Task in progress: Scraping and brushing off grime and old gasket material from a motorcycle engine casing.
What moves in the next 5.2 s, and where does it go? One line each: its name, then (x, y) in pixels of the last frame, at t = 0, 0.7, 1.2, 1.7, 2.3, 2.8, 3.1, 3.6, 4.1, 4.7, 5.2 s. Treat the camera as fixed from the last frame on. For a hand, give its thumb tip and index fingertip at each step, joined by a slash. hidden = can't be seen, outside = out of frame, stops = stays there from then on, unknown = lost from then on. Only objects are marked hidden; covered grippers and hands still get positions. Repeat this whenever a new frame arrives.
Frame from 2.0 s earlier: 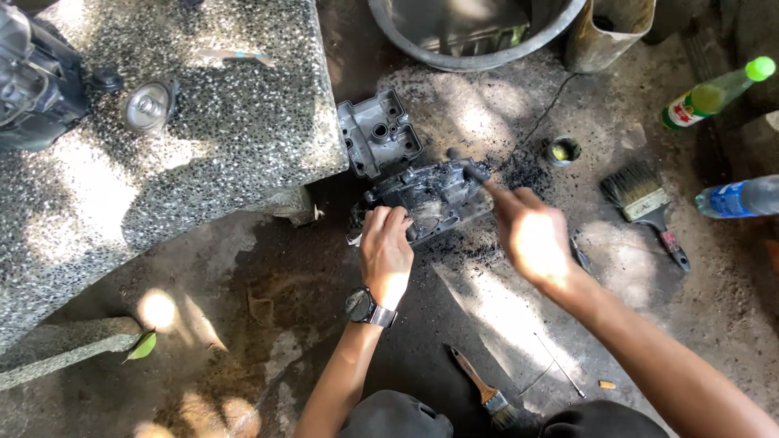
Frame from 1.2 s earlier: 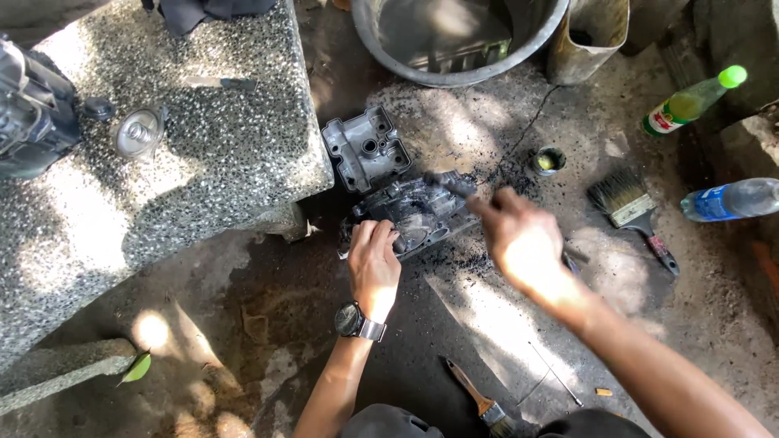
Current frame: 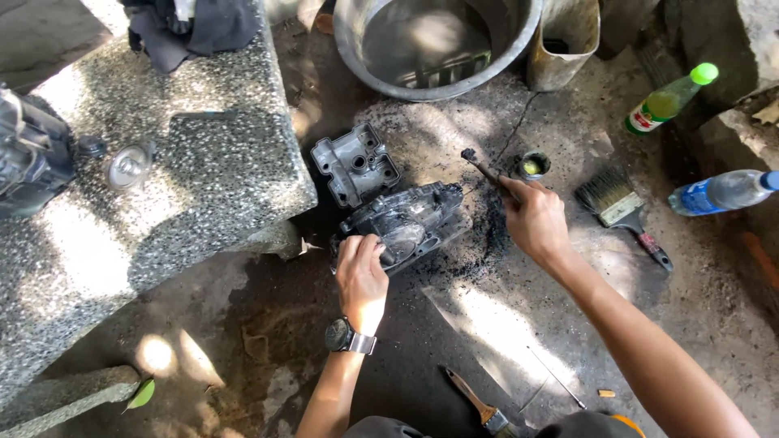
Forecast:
metal engine casing cover: (399, 224) (409, 223) (417, 222) (422, 220) (420, 222) stops
long-handled wire brush: (508, 192) (496, 232) (501, 232) (498, 215) (487, 243) (498, 247) (490, 231) (485, 221) (483, 219) (502, 234) (480, 247)
left hand: (376, 249)/(378, 240) (375, 244)/(376, 237) (375, 238)/(376, 233) (376, 237)/(376, 232) (374, 237)/(377, 230) stops
right hand: (509, 197)/(501, 176) (493, 232)/(493, 223) (506, 238)/(505, 222) (497, 220)/(487, 212) (485, 246)/(478, 234) (493, 257)/(486, 237) (493, 230)/(478, 212) (490, 229)/(476, 208) (490, 229)/(480, 216) (505, 244)/(497, 230) (480, 256)/(477, 239)

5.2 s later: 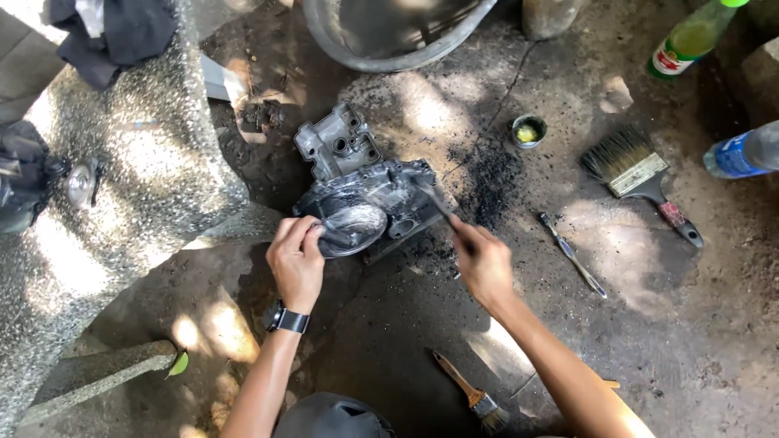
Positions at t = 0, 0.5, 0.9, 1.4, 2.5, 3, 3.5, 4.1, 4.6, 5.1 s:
long-handled wire brush: (456, 226) (444, 241) (443, 231) (449, 237) (448, 225) (443, 234) (440, 241) (444, 227) (453, 235) (453, 229)
left hand: (315, 226)/(315, 220) (312, 218)/(313, 215) (306, 215)/(308, 210) (302, 209)/(303, 205) (295, 198)/(297, 194) (294, 197)/(295, 193) (295, 198)/(295, 193) (294, 203)/(294, 199) stops
right hand: (457, 237)/(453, 219) (443, 246)/(439, 228) (446, 240)/(438, 226) (447, 242)/(440, 227) (449, 233)/(433, 216) (442, 241)/(440, 228) (443, 251)/(437, 235) (447, 239)/(446, 226) (451, 245)/(447, 239) (458, 243)/(450, 232)

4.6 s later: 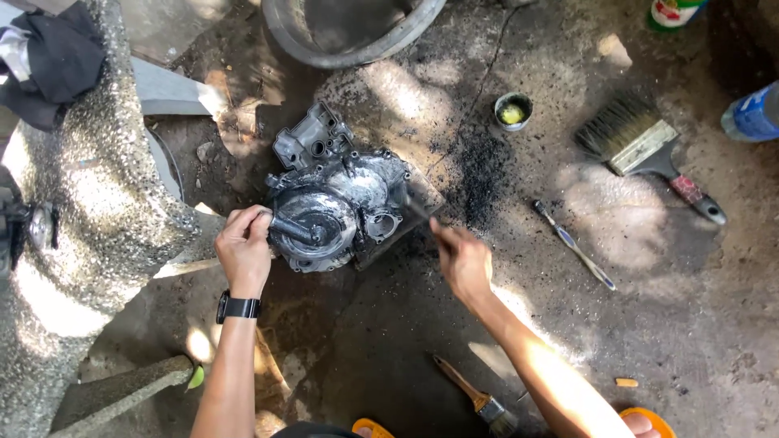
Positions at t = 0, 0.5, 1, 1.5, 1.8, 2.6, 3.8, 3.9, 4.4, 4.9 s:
long-handled wire brush: (436, 227) (436, 222) (433, 218) (442, 223) (435, 219) (440, 218) (413, 226) (416, 228) (405, 221) (420, 226)
right hand: (434, 239)/(430, 233) (441, 236)/(433, 224) (438, 235)/(429, 225) (439, 233)/(432, 221) (434, 232)/(417, 219) (435, 223)/(420, 214) (420, 236)/(411, 223) (423, 236)/(412, 225) (414, 231)/(402, 216) (423, 231)/(415, 218)

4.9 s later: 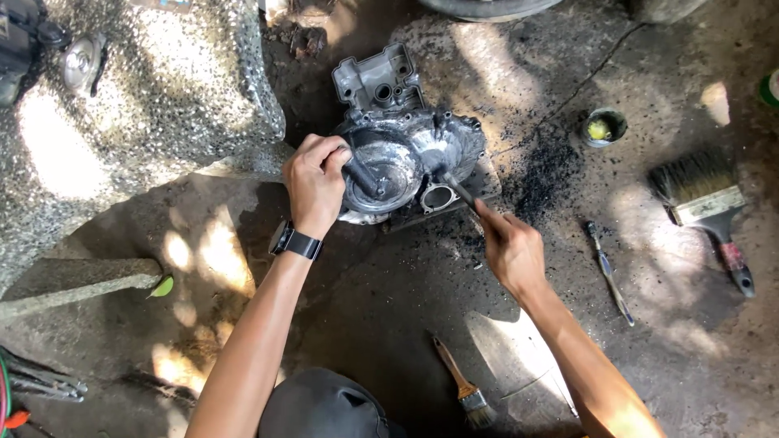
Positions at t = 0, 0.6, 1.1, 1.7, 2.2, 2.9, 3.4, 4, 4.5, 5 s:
long-handled wire brush: (481, 213) (485, 207) (485, 190) (497, 191) (472, 217) (468, 210) (453, 199) (454, 200) (489, 243) (473, 250)
right hand: (484, 219)/(478, 203) (492, 213)/(489, 196) (484, 189)/(482, 170) (499, 196)/(496, 179) (476, 231)/(478, 214) (464, 216)/(461, 196) (456, 211)/(451, 195) (453, 209)/(450, 192) (487, 259)/(497, 236) (467, 259)/(471, 229)

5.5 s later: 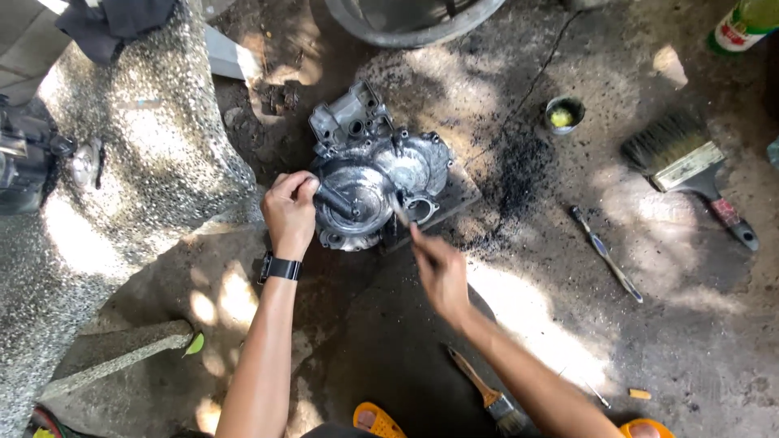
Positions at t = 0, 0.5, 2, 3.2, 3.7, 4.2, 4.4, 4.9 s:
metal engine casing cover: (377, 190) (377, 188) (375, 192) (364, 194) (359, 191) (370, 193) (374, 190) (379, 183)
long-handled wire brush: (417, 236) (413, 232) (422, 248) (430, 161) (421, 150) (439, 207) (425, 245) (440, 231)
right hand: (417, 247)/(411, 233) (419, 245)/(408, 222) (419, 259)/(419, 238) (419, 193)/(423, 184) (403, 188)/(423, 186) (438, 209)/(428, 197) (422, 249)/(419, 237) (437, 235)/(429, 224)

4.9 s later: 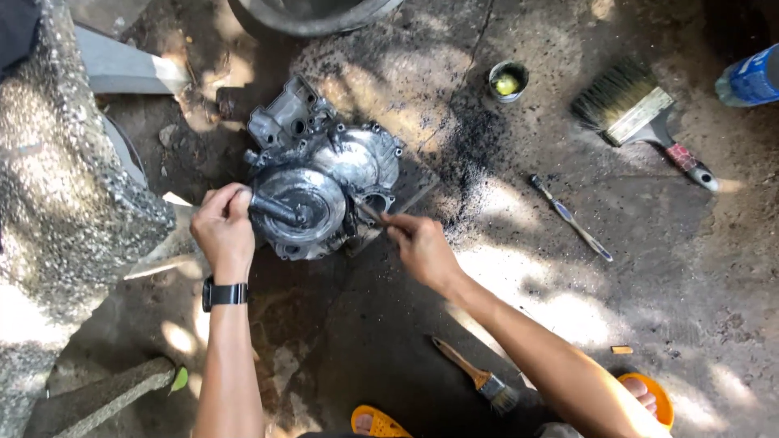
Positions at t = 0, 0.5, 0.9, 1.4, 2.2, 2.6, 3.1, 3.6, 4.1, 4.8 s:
metal engine casing cover: (324, 190) (324, 194) (324, 200) (321, 202) (304, 213) (295, 217) stops
long-handled wire brush: (396, 227) (381, 219) (388, 222) (374, 199) (329, 184) (386, 185) (391, 176) (350, 202) (371, 187) (413, 147)
left hand: (245, 196)/(243, 191) (247, 201)/(245, 197) (249, 204)/(247, 201) (249, 212)/(249, 207) (263, 227)/(265, 223) (260, 228)/(263, 226) (262, 230)/(265, 230) (273, 231)/(273, 228) (277, 237)/(275, 229) (272, 238)/(272, 232)
right hand: (393, 233)/(384, 222) (384, 227)/(374, 210) (393, 227)/(384, 216) (364, 206)/(348, 189) (335, 193)/(308, 174) (351, 191)/(353, 176) (367, 179)/(365, 165) (320, 209)/(314, 187) (341, 192)/(345, 174) (392, 152)/(386, 139)

